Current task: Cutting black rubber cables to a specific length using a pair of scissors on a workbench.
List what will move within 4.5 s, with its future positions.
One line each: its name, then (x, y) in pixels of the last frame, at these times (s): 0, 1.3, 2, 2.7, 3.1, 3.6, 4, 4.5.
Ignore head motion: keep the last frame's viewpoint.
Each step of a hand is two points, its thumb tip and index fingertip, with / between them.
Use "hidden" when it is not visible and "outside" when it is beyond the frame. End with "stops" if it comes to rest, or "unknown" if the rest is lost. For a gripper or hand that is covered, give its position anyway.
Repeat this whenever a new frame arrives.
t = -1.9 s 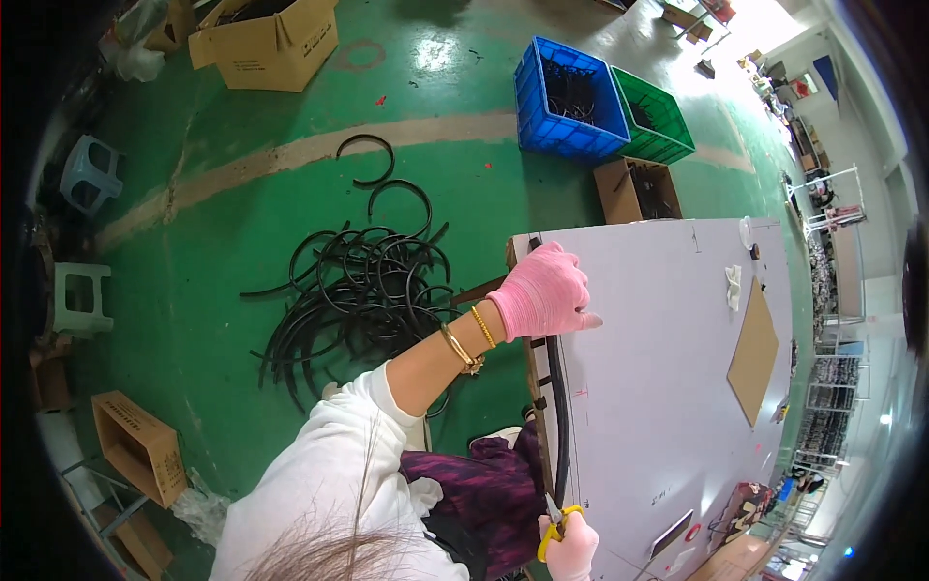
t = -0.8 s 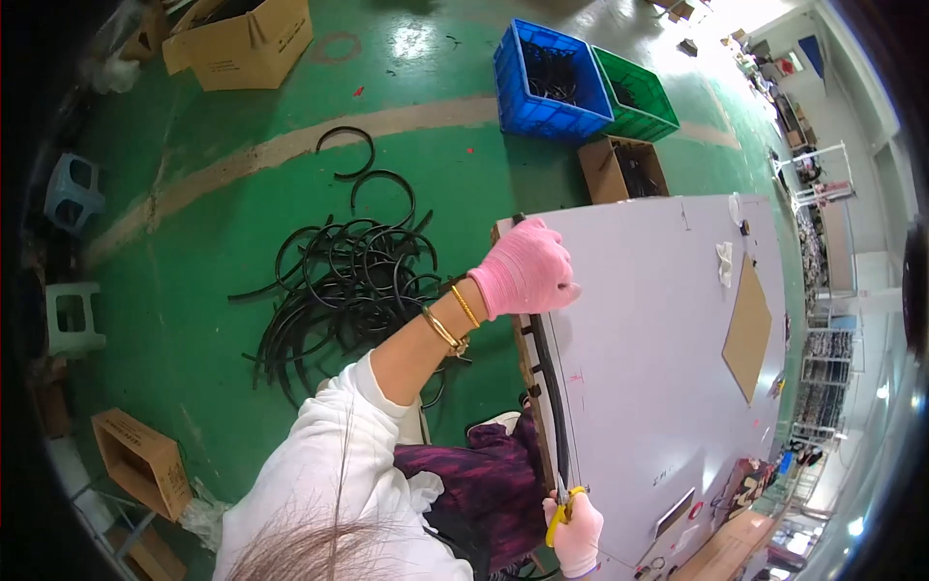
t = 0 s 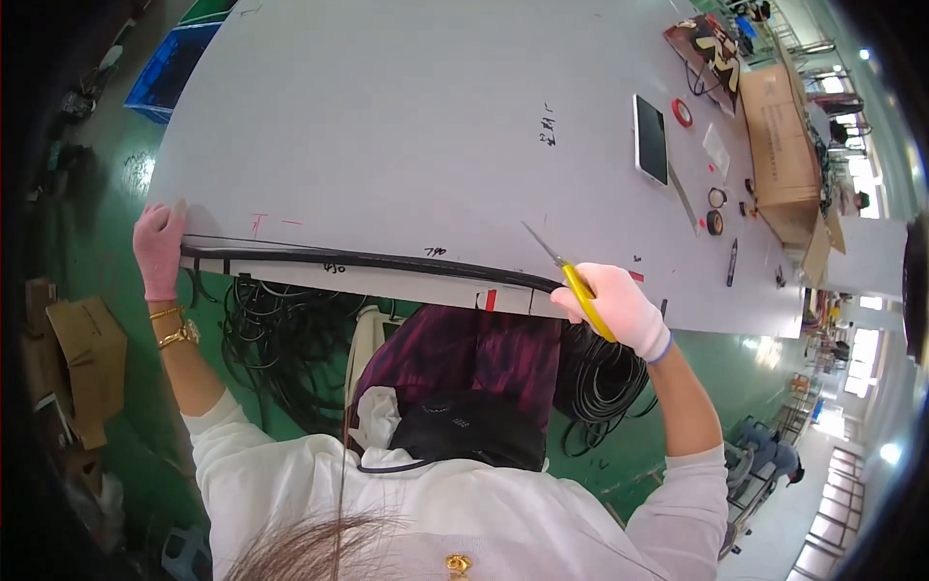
yellow-handled scissors: (572, 280) (546, 271) (529, 262) (544, 284) (551, 419) (545, 412) (542, 410) (544, 417)
black rubber cable: (370, 260) (367, 268) (354, 236) (380, 231) (541, 320) (553, 357) (555, 358) (575, 364)
left hand: (178, 203)/(160, 230) (173, 204)/(158, 230) (505, 291)/(506, 265) (516, 305)/(508, 285) (535, 335)/(528, 326) (554, 371)/(543, 358) (549, 369)/(542, 360) (548, 373)/(575, 328)
right hand: (559, 296)/(579, 301) (541, 288)/(563, 277) (539, 275)/(553, 270) (558, 296)/(565, 286) (546, 436)/(516, 415) (532, 437)/(510, 410) (527, 431)/(509, 416) (535, 422)/(513, 424)

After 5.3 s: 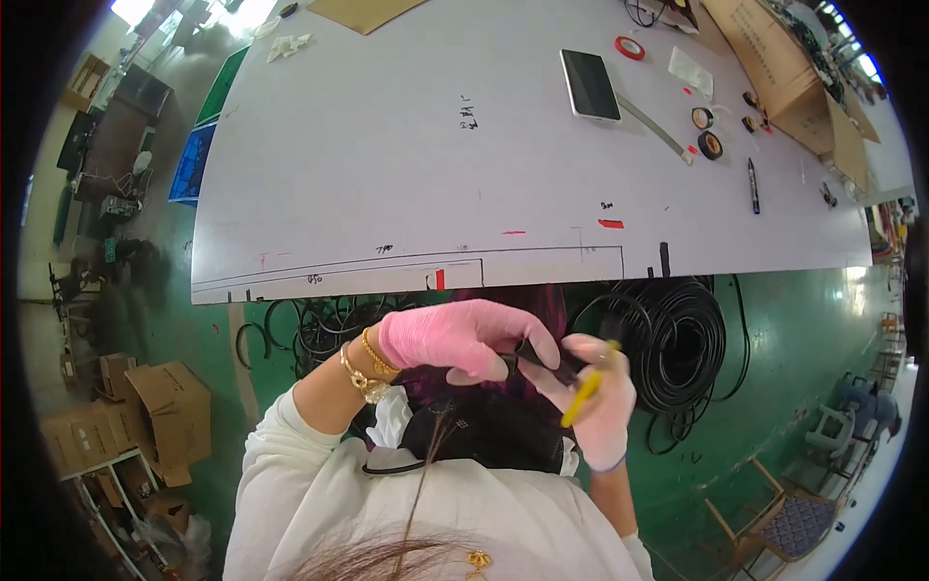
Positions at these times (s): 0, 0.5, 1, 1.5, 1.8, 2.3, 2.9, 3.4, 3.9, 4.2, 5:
yellow-handled scissors: (588, 388) (451, 357) (416, 330) (374, 292) (388, 275) (384, 259) (380, 254) (378, 243) (367, 275) (482, 285) (515, 243)
black rubber cable: (552, 366) (425, 312) (258, 309) (265, 252) (293, 252) (286, 260) (283, 262) (280, 263) (287, 282) (326, 291) (358, 274)
left hand: (481, 371)/(535, 354) (416, 374)/(412, 333) (196, 304)/(200, 289) (233, 241)/(220, 242) (265, 234)/(259, 237) (242, 239)/(245, 261) (236, 251)/(244, 266) (234, 251)/(239, 271) (240, 259)/(215, 237) (232, 254)/(215, 231) (222, 256)/(210, 235)
right hand: (550, 384)/(580, 366) (426, 367)/(446, 353) (416, 356)/(418, 328) (389, 293)/(369, 282) (395, 269)/(382, 264) (381, 273)/(371, 254) (376, 268)/(367, 255) (374, 263)/(369, 249) (362, 292)/(357, 273) (457, 322)/(459, 308) (511, 260)/(536, 245)

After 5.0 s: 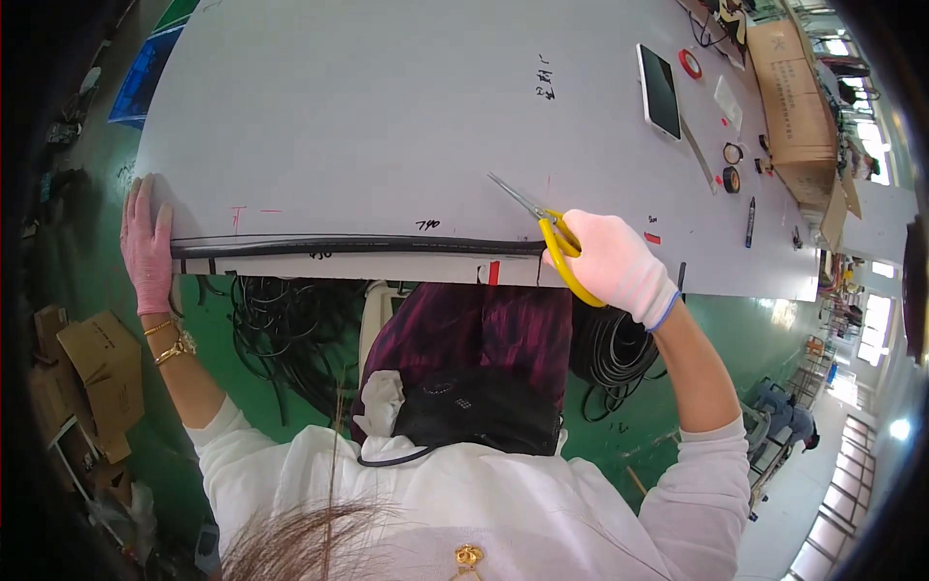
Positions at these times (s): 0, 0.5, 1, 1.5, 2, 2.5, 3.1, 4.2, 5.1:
yellow-handled scissors: (552, 234) (551, 229) (545, 226) (533, 228) (580, 246) (537, 383) (535, 380) (622, 402) (485, 324)
black rubber cable: (360, 245) (360, 242) (371, 223) (387, 244) (529, 260) (550, 314) (565, 324) (587, 351) (401, 341)
left hand: (162, 205)/(149, 176) (160, 204)/(148, 174) (280, 214)/(263, 174) (517, 254)/(517, 232) (526, 269)/(514, 251) (532, 328)/(524, 320) (541, 339)/(528, 329) (550, 369)/(584, 351) (307, 345)/(339, 338)
right hand: (546, 252)/(572, 240) (544, 250)/(578, 238) (540, 246)/(574, 233) (547, 241)/(566, 235) (572, 262)/(586, 252) (514, 385)/(510, 378) (511, 393)/(506, 378) (566, 400)/(603, 378) (463, 347)/(482, 320)

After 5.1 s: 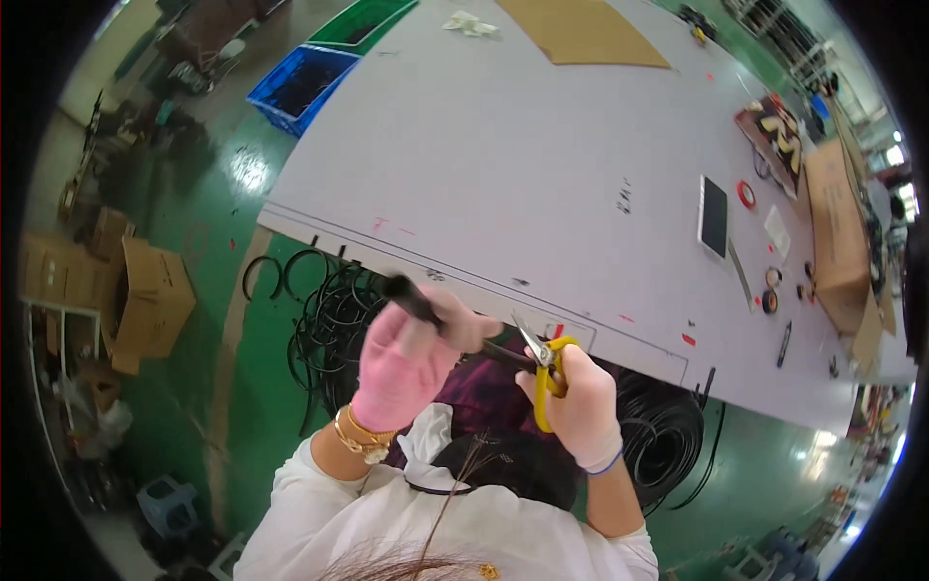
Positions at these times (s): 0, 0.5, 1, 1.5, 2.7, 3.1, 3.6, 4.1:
yellow-handled scissors: (544, 366) (561, 364) (515, 335) (570, 308) (565, 252) (559, 252) (556, 261) (540, 295)
black rubber cable: (486, 346) (402, 238) (382, 216) (417, 229) (420, 217) (417, 215) (418, 217) (402, 244)
left hand: (435, 307)/(458, 312) (286, 204)/(305, 198) (305, 182)/(292, 174) (358, 208)/(355, 205) (349, 178)/(345, 199) (345, 185)/(346, 193) (345, 174)/(339, 195) (328, 178)/(301, 168)
right hand: (522, 380)/(543, 361) (515, 391)/(521, 369) (528, 347)/(520, 331) (572, 324)/(567, 304) (545, 273)/(546, 266) (541, 271)/(544, 265) (536, 277)/(537, 273) (517, 307)/(523, 302)

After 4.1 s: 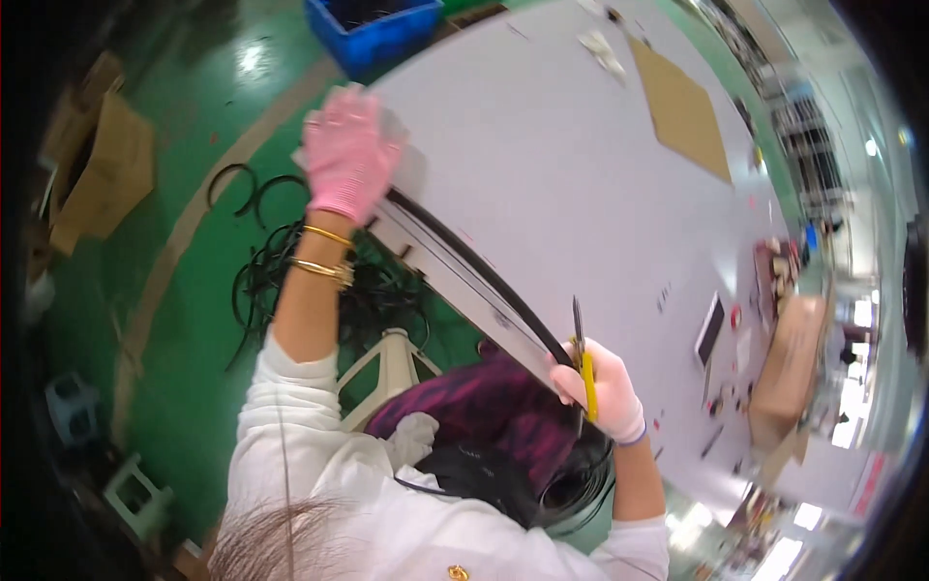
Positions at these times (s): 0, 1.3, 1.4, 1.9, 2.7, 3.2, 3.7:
yellow-handled scissors: (585, 366) (606, 394) (603, 391) (603, 386) (598, 378) (644, 424) (547, 477)
black rubber cable: (472, 260) (496, 310) (501, 313) (508, 308) (524, 337) (603, 410) (595, 434)
right hand: (561, 369)/(565, 364) (597, 404)/(613, 402) (596, 403)/(613, 402) (599, 396)/(616, 393) (603, 390)/(611, 392) (628, 424)/(633, 420) (537, 471)/(534, 463)

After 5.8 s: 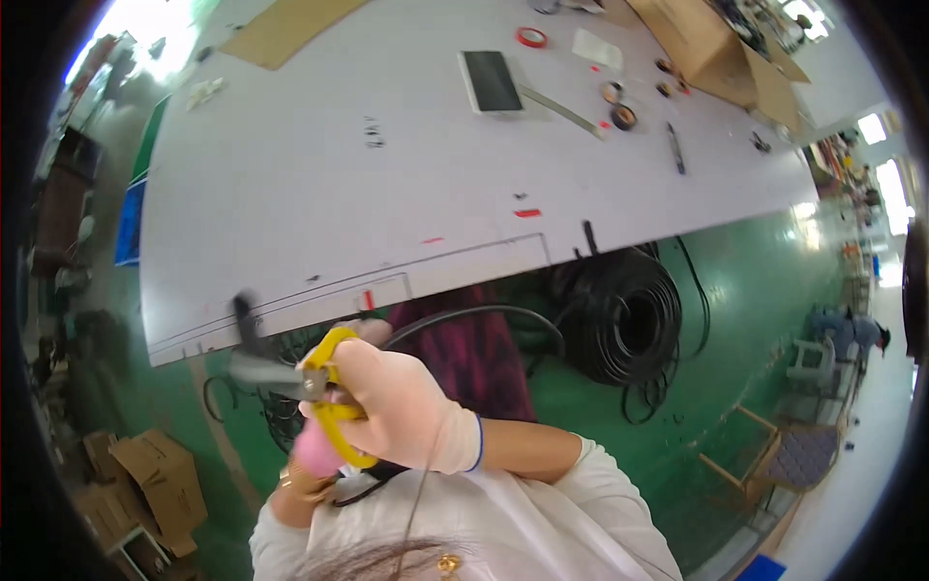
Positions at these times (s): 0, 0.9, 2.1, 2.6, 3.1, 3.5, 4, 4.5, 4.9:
yellow-handled scissors: (319, 386) (404, 334) (358, 210) (358, 242) (358, 243) (363, 251) (355, 319) (441, 265) (438, 252)
black rubber cable: (414, 327) (250, 325) (245, 276) (242, 284) (242, 288) (248, 296) (252, 331) (295, 314) (299, 308)
left hand: (327, 365)/(339, 338) (172, 302)/(193, 296) (187, 293)/(195, 309) (187, 288)/(197, 306) (185, 291)/(194, 307) (188, 299)/(195, 310) (182, 302)/(159, 296) (174, 310)/(157, 297) (171, 310)/(154, 298)
right hand: (321, 410)/(337, 373) (379, 343)/(377, 327) (351, 230)/(351, 219) (357, 265)/(349, 249) (356, 266)/(347, 249) (361, 275)/(354, 256) (352, 339)/(351, 312) (425, 286)/(438, 272) (429, 273)/(452, 251)

